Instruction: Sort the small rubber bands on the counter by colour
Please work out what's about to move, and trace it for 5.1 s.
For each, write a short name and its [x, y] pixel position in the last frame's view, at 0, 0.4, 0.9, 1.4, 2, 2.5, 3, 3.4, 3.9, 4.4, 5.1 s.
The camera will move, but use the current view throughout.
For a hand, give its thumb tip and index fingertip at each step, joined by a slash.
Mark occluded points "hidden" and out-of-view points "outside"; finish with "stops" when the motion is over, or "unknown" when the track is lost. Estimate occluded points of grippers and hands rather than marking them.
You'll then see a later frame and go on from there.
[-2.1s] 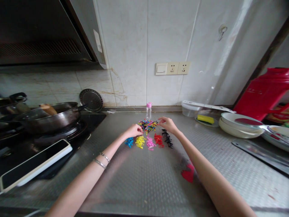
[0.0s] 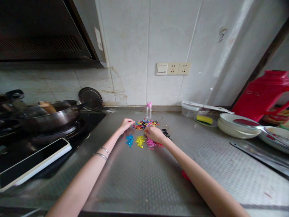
pink rubber band: hidden hidden hidden hidden [142, 126] [151, 133] [151, 134] hidden hidden hidden hidden
yellow rubber band: hidden hidden hidden hidden hidden hidden hidden hidden [155, 125] [143, 134] hidden
left hand: [135, 121]/[135, 123] [135, 122]/[135, 123] [139, 125]/[138, 127] [141, 130]/[140, 131] [143, 129]/[142, 131] [151, 134]/[150, 135] [150, 135]/[150, 136] [149, 136]/[149, 136] [145, 123]/[145, 125] [134, 126]/[134, 126] [134, 128]/[135, 129]
right hand: [148, 133]/[144, 132] [146, 134]/[144, 134] [144, 132]/[140, 132] [153, 126]/[151, 126] [156, 127]/[154, 126] [156, 130]/[156, 130] [156, 128]/[156, 129] [157, 126]/[157, 127] [156, 125]/[155, 126] [145, 135]/[141, 135] [159, 125]/[157, 125]

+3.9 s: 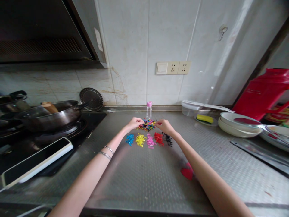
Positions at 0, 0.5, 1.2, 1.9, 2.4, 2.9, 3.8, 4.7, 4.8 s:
yellow rubber band: [155, 124] [143, 133] hidden hidden hidden hidden hidden hidden hidden
red rubber band: hidden hidden [136, 127] [154, 132] hidden hidden hidden hidden hidden
left hand: [145, 123]/[145, 124] [134, 125]/[134, 126] [134, 127]/[135, 128] [153, 133]/[153, 134] [152, 131]/[152, 130] [126, 125]/[127, 125] [124, 126]/[125, 127] stops
right hand: [155, 125]/[155, 126] [145, 134]/[141, 134] [159, 125]/[157, 124] [162, 123]/[160, 123] [163, 123]/[161, 123] [164, 124]/[162, 123] [162, 123]/[159, 120] [164, 122]/[161, 119] [164, 121]/[161, 118]

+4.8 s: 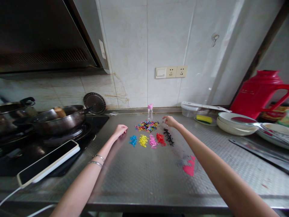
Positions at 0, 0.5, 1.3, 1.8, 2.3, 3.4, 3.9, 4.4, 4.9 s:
red rubber band: hidden [157, 121] [159, 129] hidden hidden hidden hidden hidden hidden
black rubber band: hidden hidden hidden [137, 126] hidden [166, 129] hidden hidden hidden
left hand: [127, 128]/[128, 129] [127, 128]/[128, 129] [127, 129]/[128, 129] [137, 125]/[137, 126] unknown
right hand: [166, 122]/[163, 119] [160, 122]/[157, 121] [164, 133]/[157, 130] [175, 130]/[169, 127] [176, 130]/[171, 129] [176, 130]/[172, 129] [175, 130]/[172, 130] [174, 130]/[170, 129] [165, 122]/[162, 120]

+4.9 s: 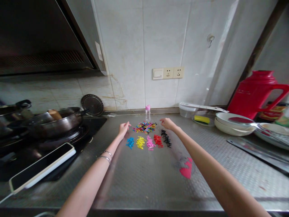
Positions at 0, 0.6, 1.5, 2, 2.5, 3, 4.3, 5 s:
black rubber band: hidden [155, 123] [161, 127] [164, 130] hidden hidden hidden hidden
left hand: [129, 122]/[131, 126] [129, 122]/[131, 126] [129, 122]/[130, 126] [129, 124]/[131, 126] [135, 131]/[136, 130] [135, 131]/[135, 131] [133, 131]/[134, 131] [131, 132]/[133, 132]
right hand: [163, 123]/[160, 121] [157, 124]/[155, 122] [163, 127]/[163, 127] [165, 130]/[165, 130] [165, 130]/[165, 132] [166, 130]/[165, 132] [165, 131]/[165, 133] [160, 125]/[159, 126]

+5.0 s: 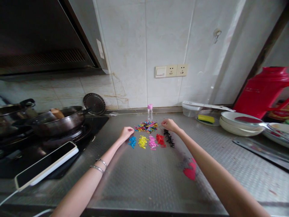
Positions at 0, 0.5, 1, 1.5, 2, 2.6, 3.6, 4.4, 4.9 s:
yellow rubber band: hidden [158, 125] [158, 124] [146, 132] [144, 137] hidden hidden hidden hidden
pink rubber band: hidden hidden hidden hidden hidden hidden [134, 126] [151, 136] hidden
left hand: [133, 131]/[135, 132] [133, 131]/[135, 132] [133, 131]/[135, 132] [133, 131]/[135, 132] [133, 132]/[135, 133] [133, 127]/[134, 126] [133, 126]/[134, 127] [149, 136]/[153, 136] [134, 128]/[138, 127]
right hand: [163, 125]/[161, 125] [158, 126]/[158, 126] [159, 125]/[158, 125] [148, 133]/[146, 134] [147, 137]/[144, 138] [158, 130]/[155, 131] [160, 130]/[157, 130] stops

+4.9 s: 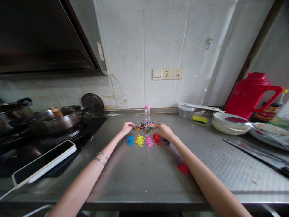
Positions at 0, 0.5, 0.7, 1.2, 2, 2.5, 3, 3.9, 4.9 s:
blue rubber band: hidden hidden [153, 126] [152, 126] [132, 134] hidden hidden hidden hidden
blue rubber band: hidden hidden hidden hidden hidden [133, 128] [134, 129] [131, 137] hidden
left hand: [132, 128]/[136, 127] [126, 129]/[130, 126] [126, 129]/[130, 127] [127, 128]/[131, 128] [127, 128]/[131, 128] [131, 129]/[133, 128] [133, 130]/[133, 131] [131, 137]/[131, 136] [131, 129]/[131, 130]
right hand: [158, 129]/[155, 129] [156, 129]/[153, 128] [155, 129]/[152, 127] [154, 127]/[154, 128] [133, 135]/[133, 135] [142, 131]/[140, 131] [149, 129]/[147, 129] [154, 128]/[152, 127] [150, 129]/[147, 128]

